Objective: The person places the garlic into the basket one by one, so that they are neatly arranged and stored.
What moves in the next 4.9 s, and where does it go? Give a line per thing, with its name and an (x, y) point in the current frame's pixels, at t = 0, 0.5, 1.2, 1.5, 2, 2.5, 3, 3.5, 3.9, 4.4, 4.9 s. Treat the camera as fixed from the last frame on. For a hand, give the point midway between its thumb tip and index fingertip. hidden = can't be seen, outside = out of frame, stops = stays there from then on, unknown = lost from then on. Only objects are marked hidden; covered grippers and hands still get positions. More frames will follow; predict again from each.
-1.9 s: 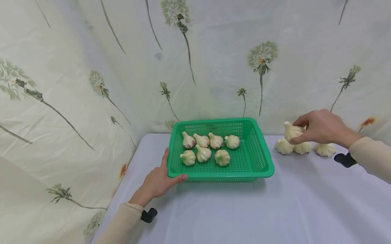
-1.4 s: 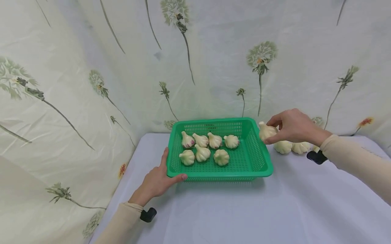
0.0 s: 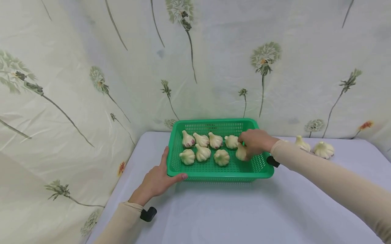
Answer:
right hand: (249, 153) (248, 153) (248, 154) (247, 157) (245, 157) (245, 156) (244, 141) (278, 134) (283, 148) stops

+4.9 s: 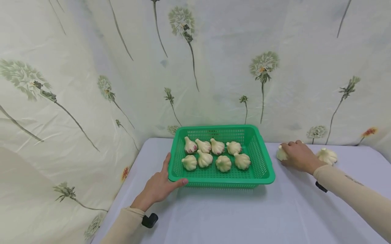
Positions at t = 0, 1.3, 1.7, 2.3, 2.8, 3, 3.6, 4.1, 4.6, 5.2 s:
white garlic bulb: (282, 154) (273, 137) (262, 132) (236, 140) (216, 147) (209, 153) (198, 164) (192, 171) (191, 172) (189, 171)
right hand: (286, 153) (277, 143) (266, 138) (244, 147) (224, 151) (219, 157) (207, 164) (201, 169) (201, 171) (199, 172)

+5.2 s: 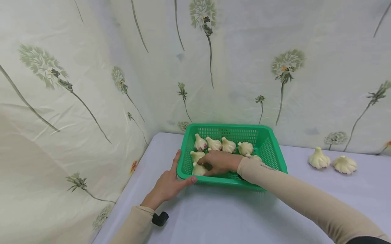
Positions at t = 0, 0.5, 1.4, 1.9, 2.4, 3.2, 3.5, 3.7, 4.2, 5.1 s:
white garlic bulb: (319, 159) (319, 159) (319, 159) (319, 159) (321, 160) (319, 160) (318, 161) (317, 161) (317, 157) (306, 139)
right hand: (209, 171) (206, 170) (257, 139) (307, 142) (325, 159) (324, 161) (323, 161) (322, 161) (322, 158) (310, 142)

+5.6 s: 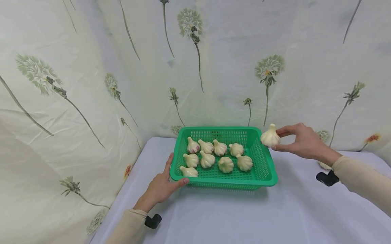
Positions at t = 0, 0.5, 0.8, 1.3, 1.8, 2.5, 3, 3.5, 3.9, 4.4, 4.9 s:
white garlic bulb: (270, 137) (246, 144) (236, 150) (222, 158) (209, 163) (208, 171) stops
right hand: (278, 140) (255, 147) (245, 151) (231, 157) (220, 163) (217, 170) (218, 171) (218, 172) (220, 168) (244, 151) (280, 149)

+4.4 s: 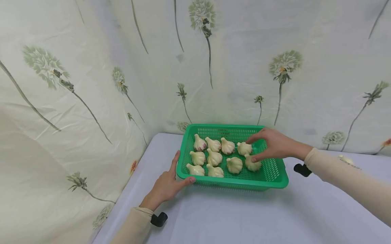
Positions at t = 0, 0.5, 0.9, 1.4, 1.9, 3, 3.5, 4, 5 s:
white garlic bulb: (346, 161) (346, 161) (346, 161) (346, 161) (345, 164) (341, 161) (328, 155) (311, 149) (272, 149)
right hand: (254, 151) (292, 150) (316, 154) (343, 158) (347, 164) (340, 161) (327, 155) (309, 149) (271, 148)

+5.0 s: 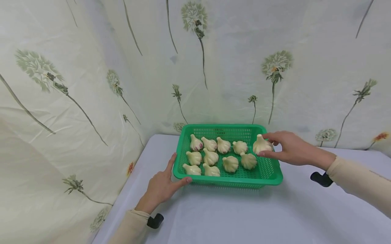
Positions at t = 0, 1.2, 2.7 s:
white garlic bulb: (262, 146) (235, 167) (229, 171)
right hand: (265, 146) (238, 166) (235, 172)

